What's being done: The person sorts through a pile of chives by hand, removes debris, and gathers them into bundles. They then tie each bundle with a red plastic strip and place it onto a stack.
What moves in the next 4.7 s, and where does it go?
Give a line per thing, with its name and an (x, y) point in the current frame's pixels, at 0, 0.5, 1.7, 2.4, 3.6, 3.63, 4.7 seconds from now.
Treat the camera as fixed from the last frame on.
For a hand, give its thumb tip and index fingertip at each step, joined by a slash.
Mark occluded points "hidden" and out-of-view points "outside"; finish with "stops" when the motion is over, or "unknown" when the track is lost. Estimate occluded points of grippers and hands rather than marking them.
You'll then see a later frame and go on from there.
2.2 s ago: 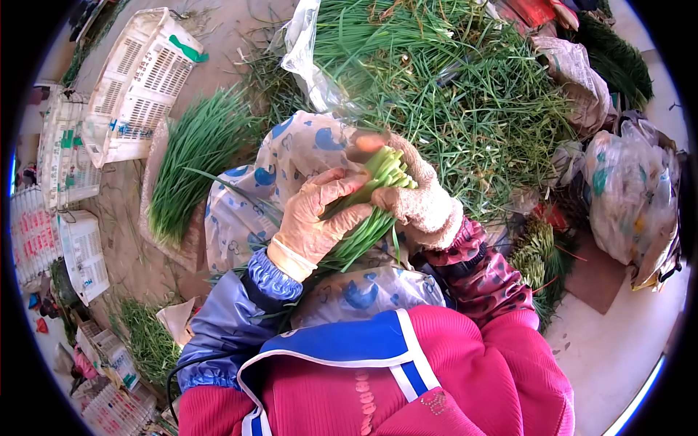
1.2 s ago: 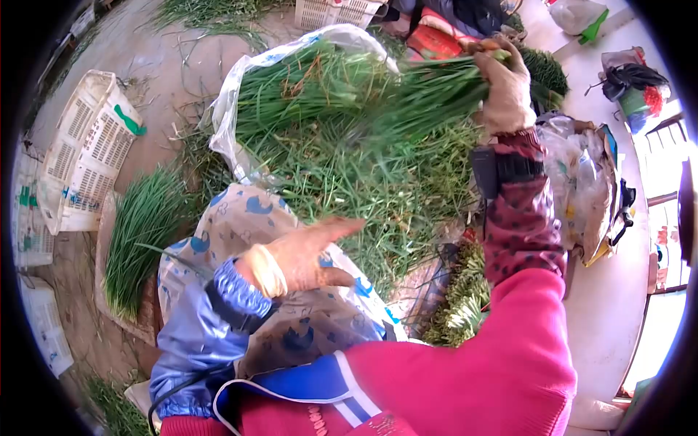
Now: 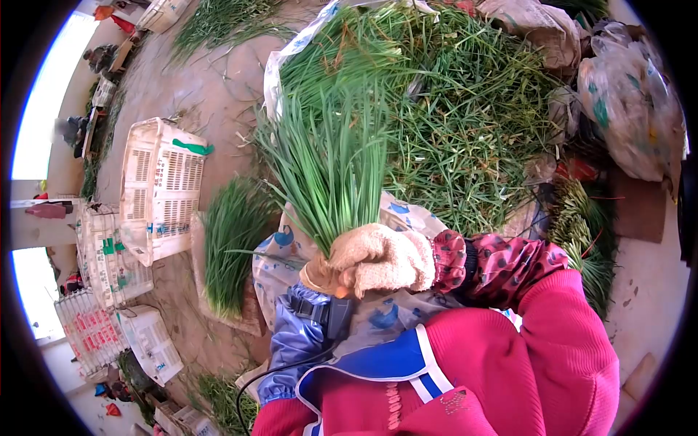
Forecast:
handful of green chives: (333, 180) (323, 182) (323, 190) (310, 174) (292, 181) (288, 181) (313, 167)
left hand: (345, 266)/(373, 244) (353, 294)/(366, 269) (339, 294)/(355, 260) (315, 269)/(339, 235) (311, 256)/(323, 203) (310, 255)/(324, 207) (334, 283)/(351, 255)
right hand: (356, 281)/(340, 285) (348, 188)/(348, 163) (408, 127)/(407, 118) (404, 214)/(399, 216) (377, 167)/(365, 163) (379, 167)/(366, 161) (378, 151)/(374, 130)

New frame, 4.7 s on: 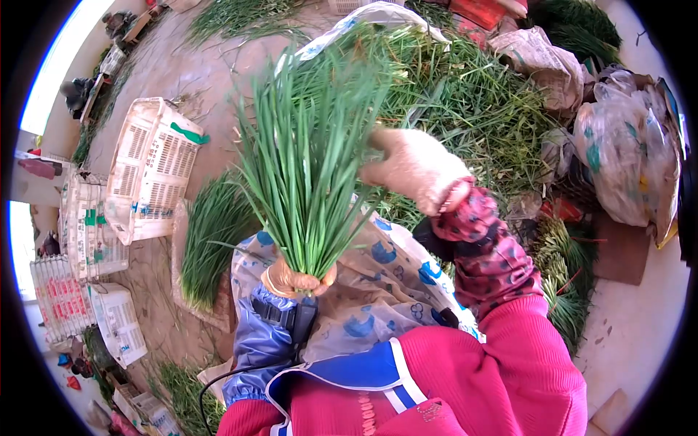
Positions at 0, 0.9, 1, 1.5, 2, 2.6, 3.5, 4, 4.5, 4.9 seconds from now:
handful of green chives: (309, 174) (363, 170) (363, 174) (360, 168) (339, 157) (362, 158) (348, 173) (377, 165) (362, 161) (357, 164)
left hand: (313, 288)/(332, 264) (276, 219)/(285, 171) (272, 219)/(284, 171) (277, 209)/(293, 161) (253, 196)/(269, 152) (271, 190)/(294, 148) (282, 185)/(313, 151) (298, 186)/(308, 152) (286, 181)/(301, 143) (289, 183)/(306, 146)
right hand: (373, 168)/(372, 148) (470, 155)/(467, 149) (503, 155)/(502, 150) (389, 242)/(380, 219) (490, 199)/(498, 176) (387, 231)/(383, 222) (387, 180)/(379, 162) (348, 234)/(350, 231) (398, 196)/(394, 185) (379, 187)/(386, 180)

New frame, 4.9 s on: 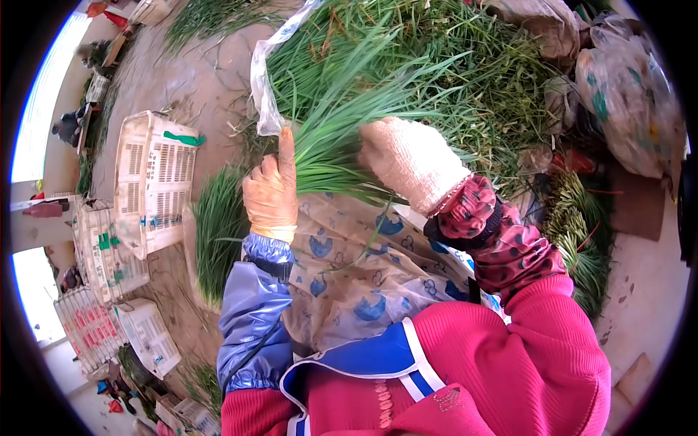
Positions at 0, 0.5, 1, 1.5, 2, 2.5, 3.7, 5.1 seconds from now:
handful of green chives: (344, 136) (347, 129) (351, 130) (332, 122) (367, 112) (393, 130) (391, 129) (273, 283)
left hand: (277, 169)/(284, 128) (282, 170)/(292, 127) (268, 169)/(275, 122) (248, 164)/(249, 119) (281, 153)/(295, 111) (295, 158)/(314, 117) (328, 145)/(339, 117) (225, 269)/(230, 213)
right hand: (368, 157)/(375, 149) (361, 177)/(362, 167) (357, 276)/(346, 256) (397, 223)/(389, 183) (353, 146)/(351, 135) (342, 225)/(343, 215) (357, 155)/(333, 49) (263, 252)/(267, 220)

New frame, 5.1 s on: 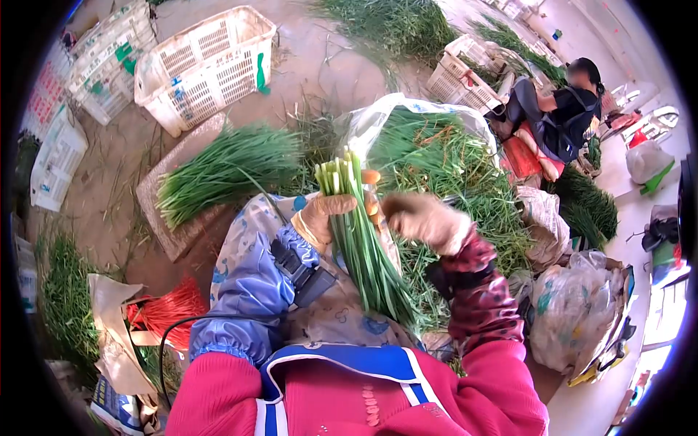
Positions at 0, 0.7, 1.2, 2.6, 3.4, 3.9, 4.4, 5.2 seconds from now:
handful of green chives: (365, 245) (360, 209) (403, 146) (193, 151) hidden hidden hidden hidden
large bundle of sorted chives: (227, 172) (227, 172) (227, 172) (227, 172) (222, 176) (218, 189) (219, 189) (226, 187)
red plastic strip: hidden hidden hidden hidden (200, 245) (200, 245) (172, 166) (176, 165)
left hand: (353, 203)/(375, 177) (340, 154)/(342, 135) (412, 88)/(389, 53) (217, 226)/(210, 217) (191, 196)/(182, 168) (189, 193)/(183, 172) (192, 194)/(186, 173) (199, 196)/(186, 176)
right hand: (382, 220)/(374, 204) (354, 173)/(353, 132) (452, 202)/(481, 113) (215, 148)/(198, 132) (198, 190)/(181, 169) (182, 152)/(183, 148) (181, 165)/(184, 160) (182, 164)/(186, 165)

